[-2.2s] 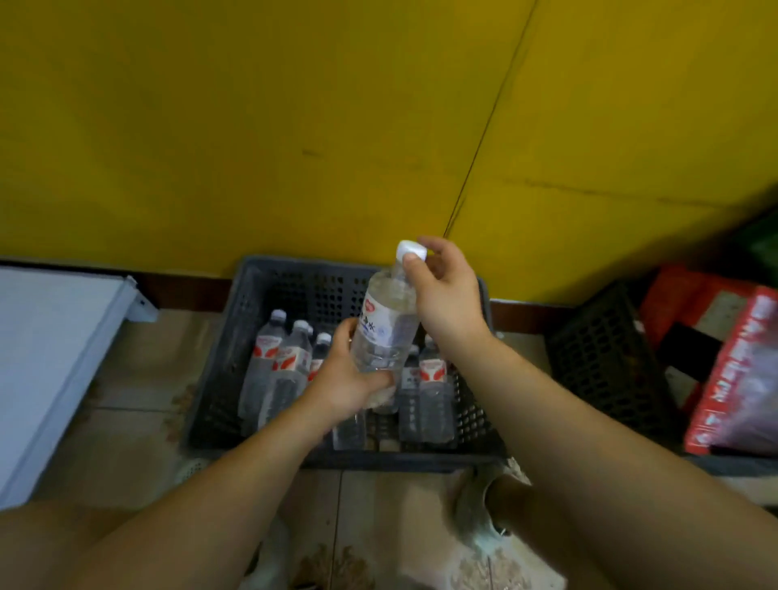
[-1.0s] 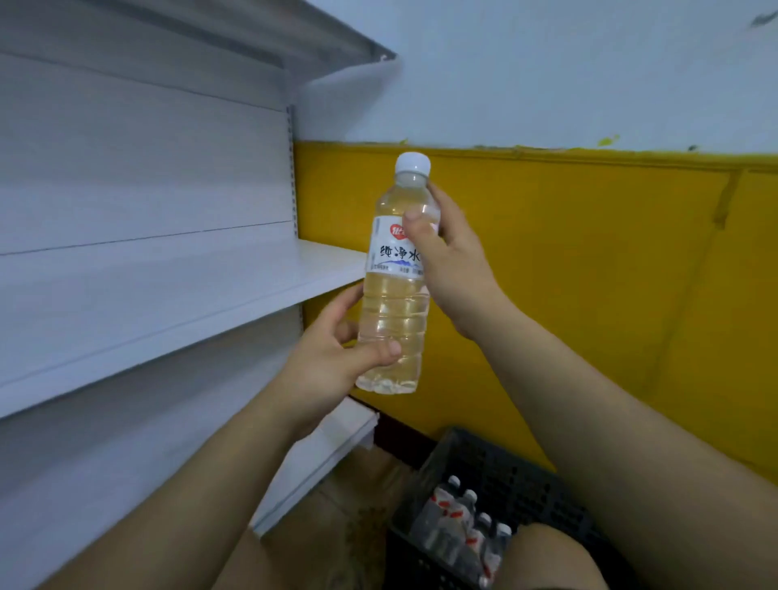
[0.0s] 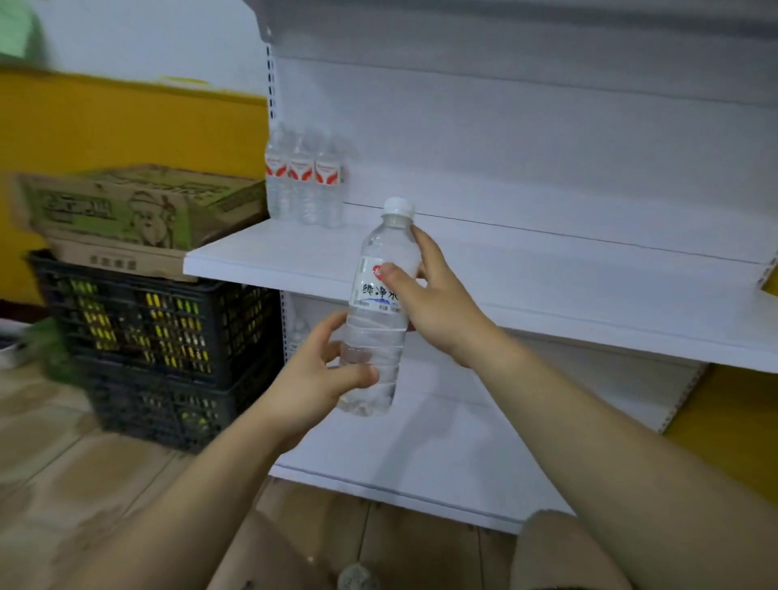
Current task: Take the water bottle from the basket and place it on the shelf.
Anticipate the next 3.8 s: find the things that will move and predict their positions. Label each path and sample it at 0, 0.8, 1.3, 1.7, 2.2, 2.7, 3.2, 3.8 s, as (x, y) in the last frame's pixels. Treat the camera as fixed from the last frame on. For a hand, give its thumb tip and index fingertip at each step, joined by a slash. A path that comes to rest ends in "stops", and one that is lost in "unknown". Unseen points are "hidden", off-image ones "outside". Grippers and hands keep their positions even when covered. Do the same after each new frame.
water bottle with white heart-logo label: (379, 310) (334, 374) (331, 390) (322, 383) (313, 361) (313, 354) stops
left hand: (377, 378)/(362, 311) (337, 413)/(330, 384) (334, 419)/(331, 396) (307, 425)/(292, 409) (304, 427)/(291, 409) (303, 427)/(291, 410) (308, 427)/(296, 414) (373, 442)/(374, 406)
right hand: (374, 261)/(397, 220) (333, 367)/(340, 322) (328, 390)/(335, 363) (319, 386)/(326, 361) (307, 361)/(320, 339) (312, 353)/(326, 330) (325, 385)/(341, 365) (407, 389)/(430, 369)

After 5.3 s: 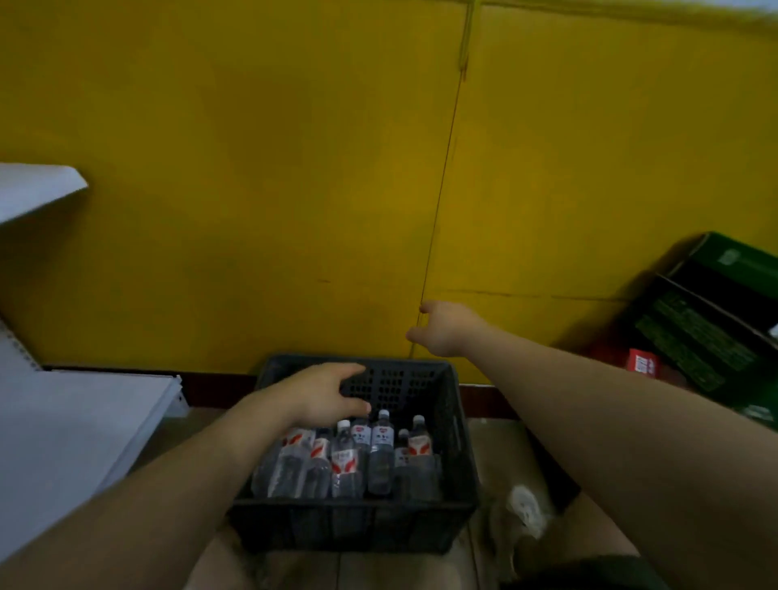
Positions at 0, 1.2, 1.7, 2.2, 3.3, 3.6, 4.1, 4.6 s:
water bottle with red Wahaha label: (421, 460) (421, 460) (399, 401) (348, 351) hidden hidden hidden hidden
left hand: (374, 404)/(365, 361) (418, 474)/(414, 474) (402, 435)/(398, 407) (356, 391)/(337, 332) unknown
right hand: (404, 328)/(423, 300) (404, 440)/(423, 421) (402, 370)/(408, 372) (375, 267)/(362, 268) unknown

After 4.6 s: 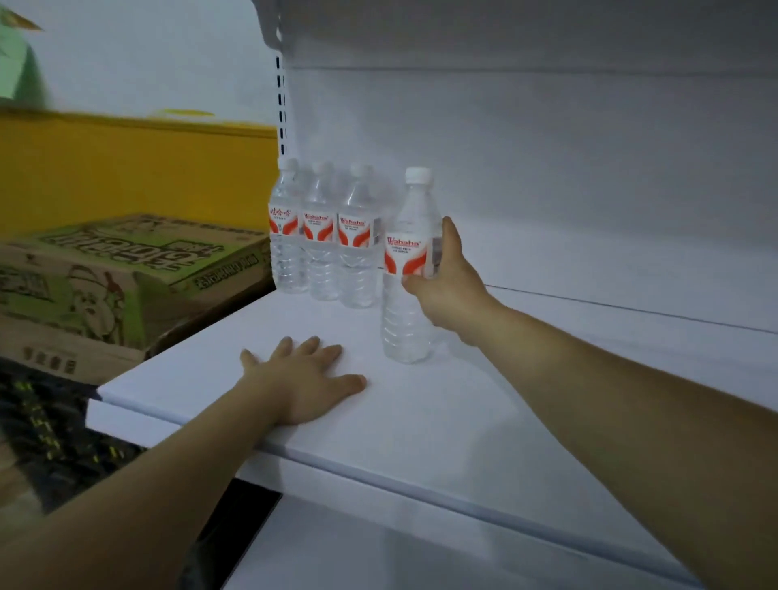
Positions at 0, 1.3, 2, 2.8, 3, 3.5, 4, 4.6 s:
water bottle with red Wahaha label: (410, 268) (393, 243) stops
left hand: (364, 373)/(341, 341) (364, 371)/(343, 341) (730, 567)/(657, 453) unknown
right hand: (401, 273)/(442, 214) (385, 275)/(416, 243) (722, 419)/(737, 365) unknown

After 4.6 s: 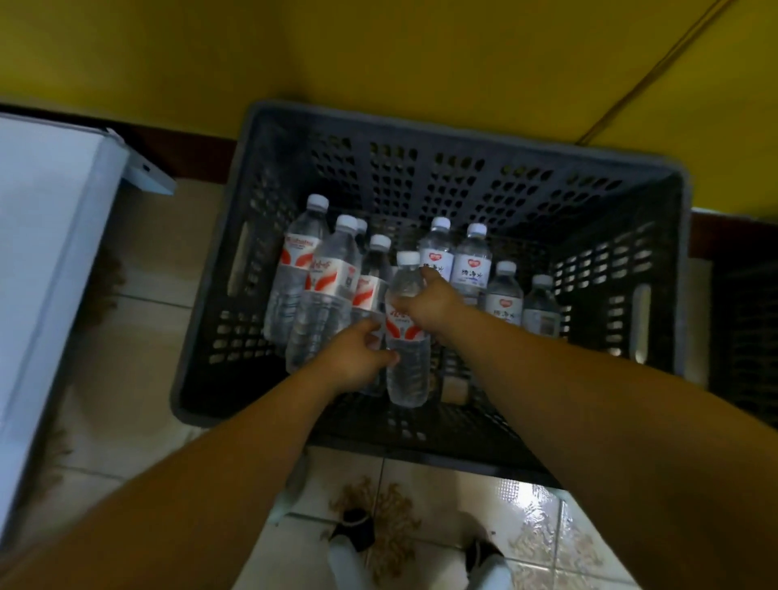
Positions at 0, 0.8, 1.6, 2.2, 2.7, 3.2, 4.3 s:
left hand: (398, 357)/(380, 324) (316, 370)/(264, 232) unknown
right hand: (389, 296)/(410, 277) (188, 25)/outside unknown

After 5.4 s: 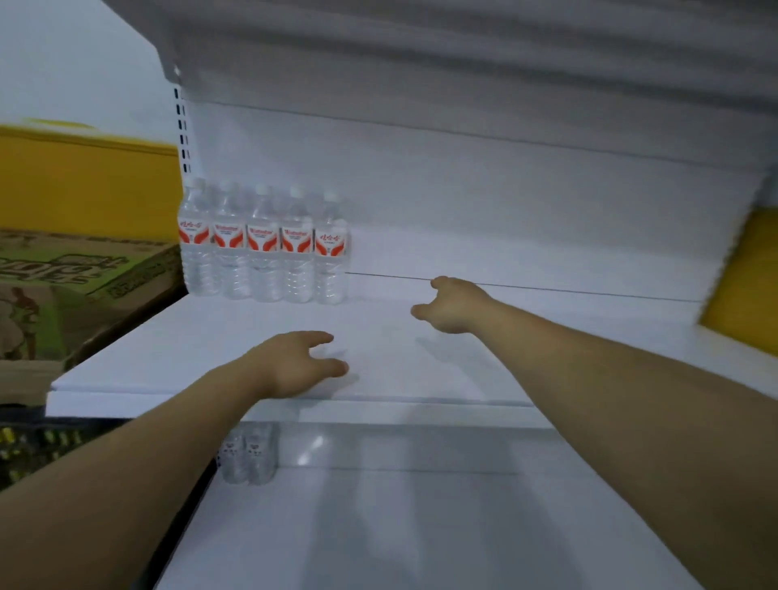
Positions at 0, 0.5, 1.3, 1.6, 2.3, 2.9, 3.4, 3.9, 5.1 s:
left hand: (349, 362)/(332, 334) outside/(727, 481) unknown
right hand: (412, 306)/(434, 281) outside unknown

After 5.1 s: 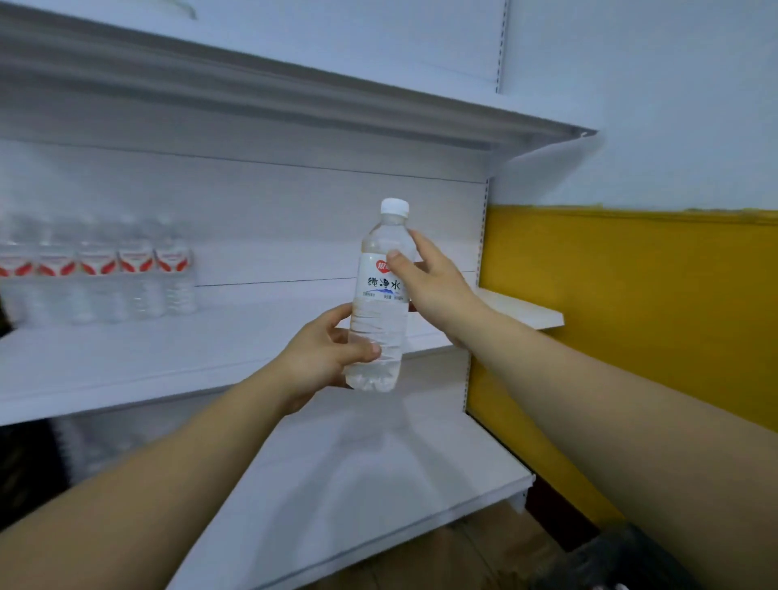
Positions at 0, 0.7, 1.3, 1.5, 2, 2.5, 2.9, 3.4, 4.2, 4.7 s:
water bottle with white heart-logo label: (382, 298) (210, 297) (160, 396) (165, 438) (173, 507) (173, 512) (163, 510) (149, 483) (154, 468) (152, 470)
left hand: (378, 352)/(377, 311) (212, 341)/(203, 304) (167, 451)/(152, 407) (169, 500)/(160, 449) (178, 560)/(172, 514) (162, 573)/(142, 566) (142, 579)/(119, 564) (136, 573)/(117, 563) (136, 576)/(114, 564) (143, 582)/(121, 573)
right hand: (387, 249)/(385, 235) (207, 287)/(216, 254) (153, 396)/(172, 345) (155, 441)/(173, 381) (164, 512)/(177, 467) (171, 517)/(180, 480) (160, 516)/(169, 481) (147, 488)/(155, 453) (151, 472)/(169, 435) (194, 495)/(207, 466)

